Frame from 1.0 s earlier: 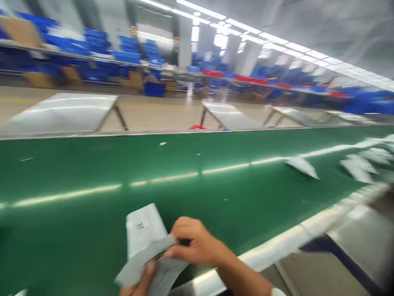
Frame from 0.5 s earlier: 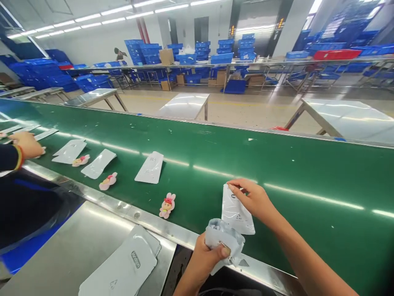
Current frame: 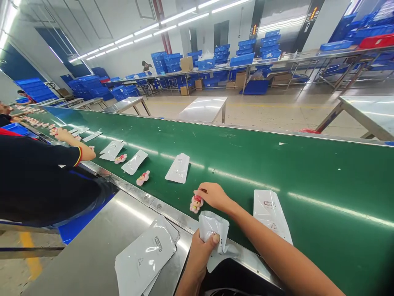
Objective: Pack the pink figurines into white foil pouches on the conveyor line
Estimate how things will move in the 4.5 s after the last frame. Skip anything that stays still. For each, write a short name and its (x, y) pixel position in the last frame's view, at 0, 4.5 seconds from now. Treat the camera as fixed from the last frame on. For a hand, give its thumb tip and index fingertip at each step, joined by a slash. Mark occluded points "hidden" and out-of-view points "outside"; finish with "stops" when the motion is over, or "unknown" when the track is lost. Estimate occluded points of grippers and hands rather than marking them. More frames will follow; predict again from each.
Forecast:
white foil pouch: (214, 235) outside
pink bunny figurine: (121, 159) (234, 211)
right hand: (197, 190)/(200, 196) (245, 196)/(245, 198)

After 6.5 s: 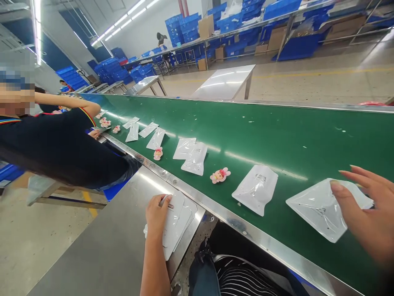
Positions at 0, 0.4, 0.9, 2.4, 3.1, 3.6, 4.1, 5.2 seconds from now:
white foil pouch: (172, 219) (205, 222) (216, 210) hidden (228, 162) stops
white foil pouch: (184, 149) (184, 149) (184, 149) (202, 154) (182, 178) (180, 189) (177, 180) (210, 181)
pink bunny figurine: (158, 153) (158, 153) (158, 153) (158, 153) (158, 153) (158, 153) (180, 164) hidden
left hand: (168, 196)/(168, 197) (209, 208)/(205, 193) (221, 205)/(224, 208) (201, 164)/(200, 155) (176, 185)/(194, 180) (180, 190)/(190, 183) (187, 183)/(189, 186) (198, 174)/(208, 157)
right hand: (339, 188)/(343, 172) (222, 215)/(215, 206) (236, 173)/(238, 177) unknown

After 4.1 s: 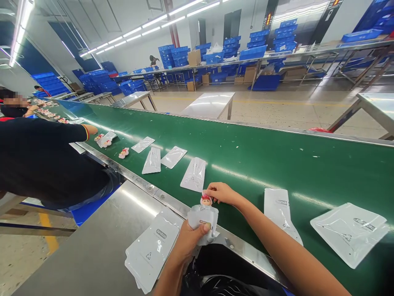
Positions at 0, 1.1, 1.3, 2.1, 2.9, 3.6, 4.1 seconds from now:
white foil pouch: (203, 222) (282, 242) (302, 232) (352, 252) (352, 252) hidden hidden
white foil pouch: (174, 156) (174, 156) (200, 165) (226, 231) (210, 225) (143, 236) (130, 243)
white foil pouch: (143, 144) (143, 144) (143, 144) (143, 144) (143, 144) (143, 144) (168, 151)
left hand: (210, 223)/(209, 224) (244, 221)/(243, 192) (209, 171)/(195, 160) (217, 212)/(220, 214) (211, 215)/(214, 207) (144, 228)/(146, 220) (146, 218)/(145, 202)
right hand: (206, 190)/(209, 195) (287, 236)/(281, 242) (305, 217)/(313, 232) (231, 218)/(217, 209) (223, 231)/(218, 226) (211, 228)/(208, 235) (173, 165)/(176, 158)

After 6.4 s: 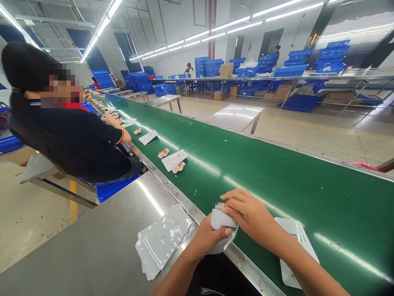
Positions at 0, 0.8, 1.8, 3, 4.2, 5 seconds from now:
white foil pouch: (165, 237) (168, 233) (198, 223) (236, 235) (327, 256) (327, 256)
white foil pouch: (223, 226) (261, 213) (261, 213) (261, 213) hidden hidden
pink bunny figurine: (179, 168) (179, 168) (199, 184) hidden hidden hidden
pink bunny figurine: (163, 153) (163, 153) (163, 153) (163, 153) (163, 153) (214, 198)
white foil pouch: hidden hidden (160, 233) (160, 233) (194, 234) (204, 220)
left hand: (233, 230)/(230, 222) (169, 212)/(165, 214) (200, 218)/(198, 225) (206, 230)/(208, 214) (195, 232)/(198, 221) (208, 224)/(205, 220)
right hand: (226, 211)/(225, 215) (266, 191)/(271, 187) (204, 176)/(206, 182) (248, 234)/(243, 238) (196, 216)/(196, 222) (217, 192)/(219, 200)

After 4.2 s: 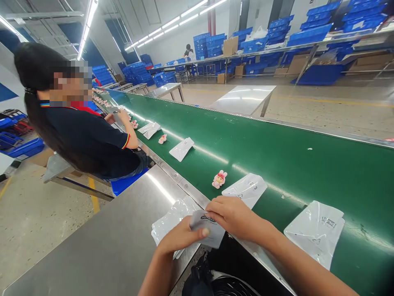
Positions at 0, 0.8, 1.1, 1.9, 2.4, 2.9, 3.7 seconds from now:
pink bunny figurine: (219, 178) (224, 194) hidden hidden hidden hidden hidden
white foil pouch: (208, 229) (218, 214) (226, 219) (253, 191) (283, 202) stops
white foil pouch: (173, 222) (173, 222) (173, 222) (184, 223) (180, 222) (184, 223) (184, 207)
pink bunny figurine: (163, 139) (163, 139) (163, 139) (163, 139) (163, 139) (163, 139) (191, 158)
left hand: (209, 226)/(211, 213) (222, 216)/(218, 212) (229, 218)/(224, 212) (182, 207)/(178, 200) (176, 204)/(170, 195) (177, 208)/(168, 190) (191, 209)/(193, 211)
right hand: (209, 209)/(209, 215) (230, 184)/(232, 191) (227, 207)/(228, 217) (258, 178)/(264, 189) (250, 178)/(250, 170) (190, 205)/(187, 198) (195, 152)/(198, 158)

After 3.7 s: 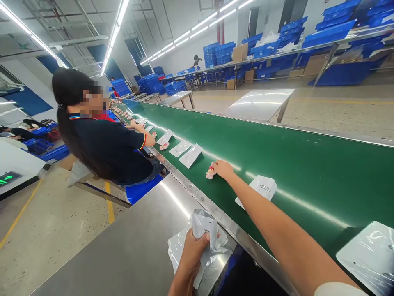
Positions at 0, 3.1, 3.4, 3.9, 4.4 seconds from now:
white foil pouch: (204, 229) (319, 252) stops
white foil pouch: hidden (191, 243) (201, 230) (200, 224) (201, 217)
pink bunny figurine: (164, 146) (164, 146) (164, 146) (164, 146) (191, 185)
left hand: (213, 233)/(214, 233) (233, 229)/(235, 213) (205, 231)/(206, 213) (196, 214)/(200, 212) (207, 221)/(206, 219)
right hand: (212, 163)/(214, 168) (206, 220)/(205, 222) (205, 220)/(207, 222) (201, 166)/(202, 171) (196, 176)/(199, 180)

